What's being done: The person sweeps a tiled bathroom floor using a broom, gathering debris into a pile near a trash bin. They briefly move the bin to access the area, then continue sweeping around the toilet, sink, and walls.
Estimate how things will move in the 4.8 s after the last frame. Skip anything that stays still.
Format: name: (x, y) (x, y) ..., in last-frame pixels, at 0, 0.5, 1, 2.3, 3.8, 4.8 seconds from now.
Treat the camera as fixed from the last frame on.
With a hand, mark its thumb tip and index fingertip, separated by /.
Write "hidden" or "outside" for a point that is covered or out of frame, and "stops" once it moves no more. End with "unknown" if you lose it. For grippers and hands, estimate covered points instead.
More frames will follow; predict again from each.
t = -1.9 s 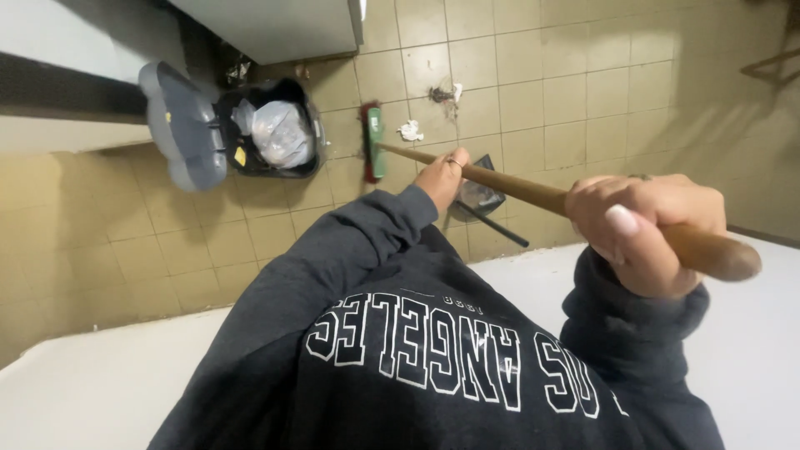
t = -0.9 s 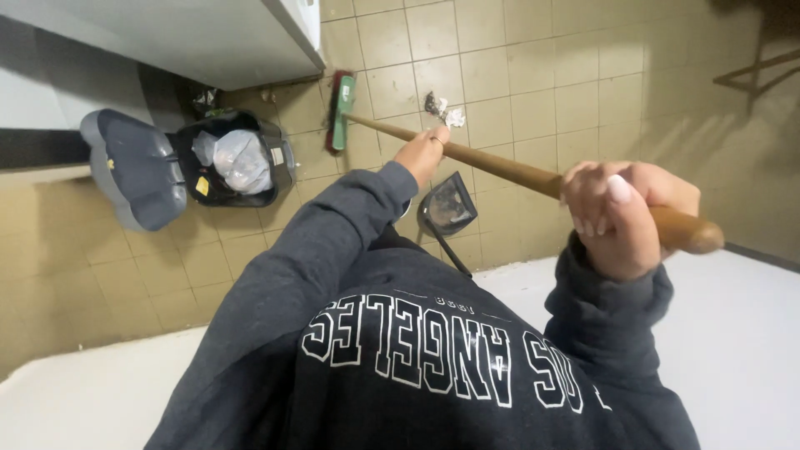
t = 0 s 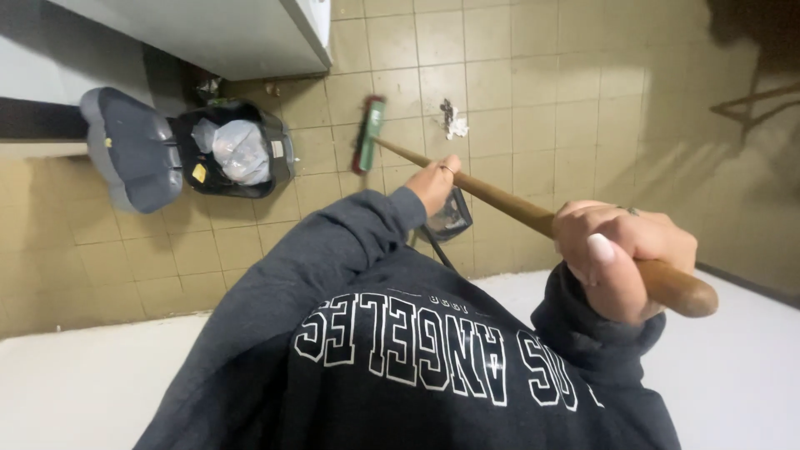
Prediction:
wooden-handled green broom: (488, 194) (454, 146) (408, 97) (456, 269) (382, 394) (383, 377)
left hand: (451, 171)/(452, 175) (414, 154)/(416, 141) (302, 181)/(296, 173) (360, 293)/(368, 283) (358, 413)/(373, 407) (350, 380)/(362, 375)
right hand: (596, 245)/(615, 283) (361, 170)/(381, 175) (261, 148)/(291, 170) (341, 318)/(334, 338) outside (339, 378)/(339, 381)

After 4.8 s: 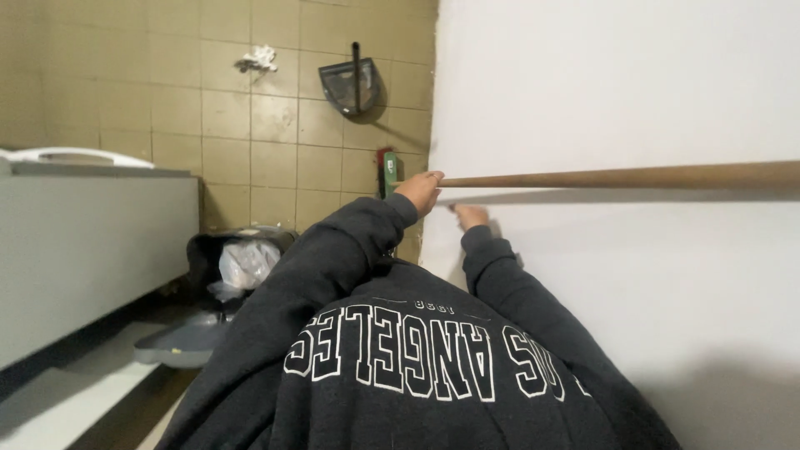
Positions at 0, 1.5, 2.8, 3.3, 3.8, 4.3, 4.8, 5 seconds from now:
wooden-handled green broom: (500, 181) (372, 218) stops
black trash bin with gray lid: (235, 275) (226, 275) (248, 263) (248, 266) (260, 270) (270, 281) (284, 320) (288, 338)
left hand: (439, 189)/(440, 177) (229, 329)/(218, 348) (210, 326)/(192, 345) (213, 333)/(193, 348) (219, 358)/(198, 369) (231, 390)/(212, 403) (260, 448)/outside outside
right hand: (450, 208)/(459, 211) (248, 307)/(252, 305) (260, 215)/(261, 207) (263, 219)/(263, 216) (274, 219)/(276, 213) (275, 230)/(274, 221) (279, 269)/(277, 259) (281, 289)/(277, 279)

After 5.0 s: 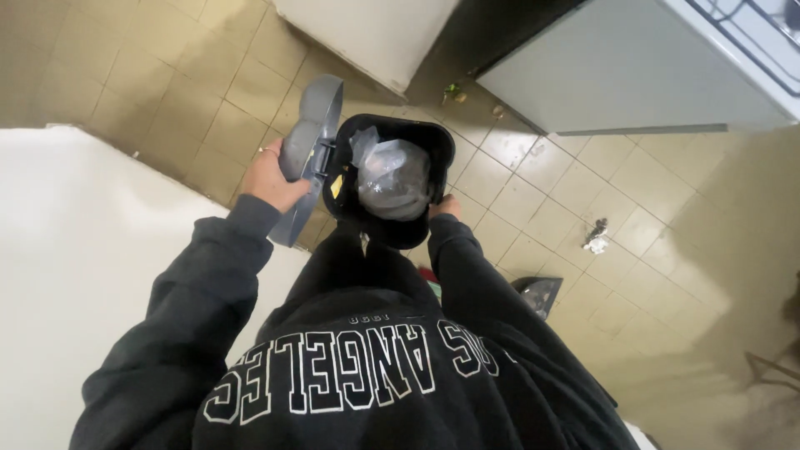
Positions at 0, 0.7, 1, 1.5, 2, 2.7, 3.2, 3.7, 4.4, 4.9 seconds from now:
wooden-handled green broom: (432, 285) (432, 285) (432, 285) (432, 285) (432, 285) (432, 285) (432, 285) (432, 285) (432, 285) (414, 437)
black trash bin with gray lid: (378, 177) (346, 143) (339, 126) (339, 120) (338, 122) (316, 106) stops
left hand: (309, 185)/(284, 140) (255, 123)/(237, 87) (252, 97)/(240, 64) (262, 94)/(254, 57) (269, 90)/(261, 57) (259, 84)/(240, 55) (338, 142)/(331, 108) (423, 229)/(431, 199) (517, 379)/(531, 363) outside
right hand: (433, 204)/(442, 202) (392, 173)/(403, 174) (380, 166)/(388, 169) (374, 161)/(383, 165) (367, 161)/(381, 167) (387, 167)/(403, 164) (418, 185)/(426, 180) (438, 244)/(441, 243) (473, 329)/(468, 330) (468, 402)/(468, 402)

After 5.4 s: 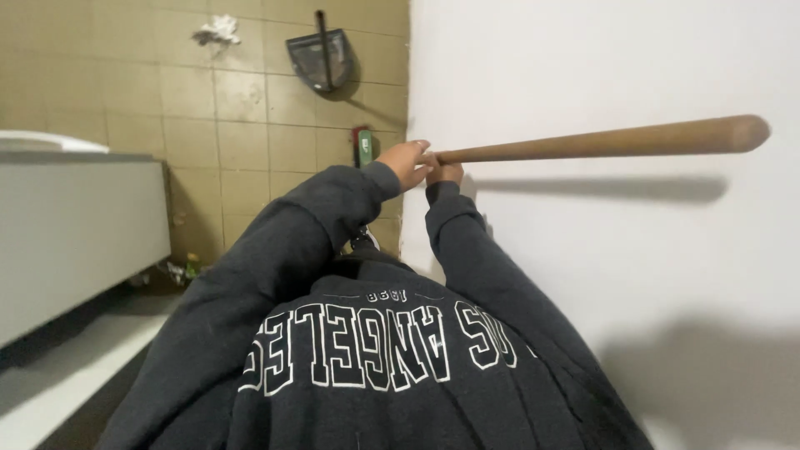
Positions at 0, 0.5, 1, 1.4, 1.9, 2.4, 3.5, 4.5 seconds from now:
wooden-handled green broom: (500, 153) (391, 104) (286, 174) (229, 270) (185, 325) (126, 277) (93, 274) (97, 278)
left hand: (428, 169)/(425, 146) (337, 188)/(313, 172) (267, 229)/(258, 231) (249, 276)/(240, 278) (180, 340)/(204, 321) (145, 310)/(171, 290) (140, 307)/(150, 298) (134, 288)/(138, 285)
right hand: (428, 155)/(437, 153) (334, 146)/(337, 146) (229, 264)/(241, 252) (123, 382)/(156, 368) outside/(87, 448) outside outside outside

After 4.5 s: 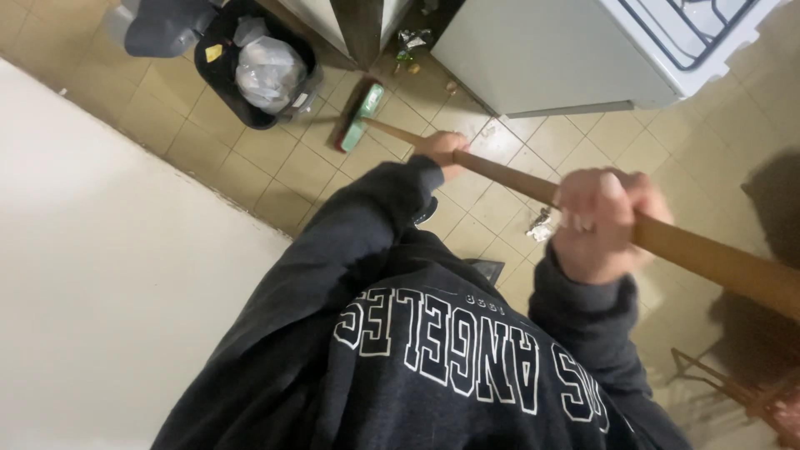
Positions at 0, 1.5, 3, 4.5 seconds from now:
wooden-handled green broom: (500, 174) (534, 173) (510, 269) (580, 348)
silver and green wrapper: (411, 45) (411, 45) (509, 150) (583, 252)
left hand: (466, 156)/(465, 158) (486, 136)/(480, 136) (474, 220)/(481, 218) (540, 287)/(536, 283)
right hand: (607, 185)/(609, 223) (631, 220)/(632, 249) (579, 340)/(568, 366) outside

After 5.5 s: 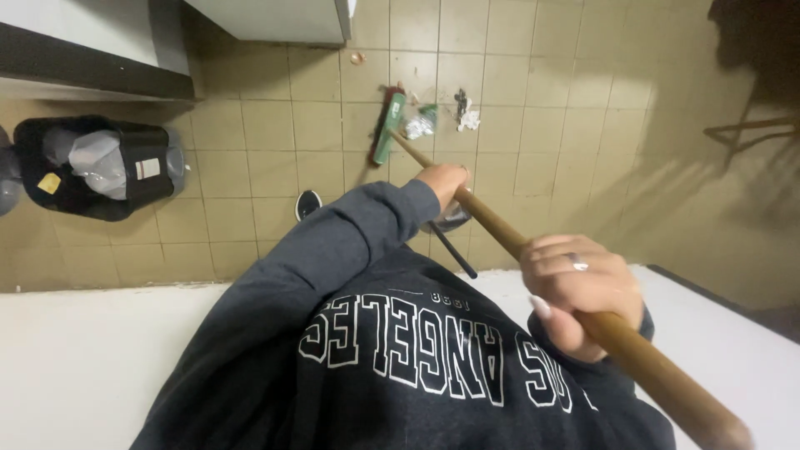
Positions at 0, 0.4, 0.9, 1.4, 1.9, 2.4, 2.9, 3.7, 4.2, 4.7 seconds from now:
wooden-handled green broom: (485, 217) (419, 210) (208, 192) (115, 173) (108, 154) (116, 130) (114, 148) (148, 205) (169, 227) (244, 224)
silver and green wrapper: (421, 122) (439, 130) stops
small white paper wad: hidden hidden hidden hidden hidden hidden hidden (208, 116) (231, 115) (231, 115)
left hand: (456, 199)/(459, 186) (401, 174)/(395, 171) (254, 154)/(253, 151) (215, 115)/(206, 116) (194, 87)/(183, 86) (191, 89)/(174, 79) (201, 103)/(190, 104) (236, 153)/(237, 157) (247, 172)/(244, 174) (288, 187)/(285, 188)
right hand: (538, 301)/(561, 320) (444, 304)/(485, 323) (19, 323)/(97, 335) outside outside (4, 244)/(13, 246) outside/(4, 267) outside/(2, 400) outside (90, 329)/(120, 359)

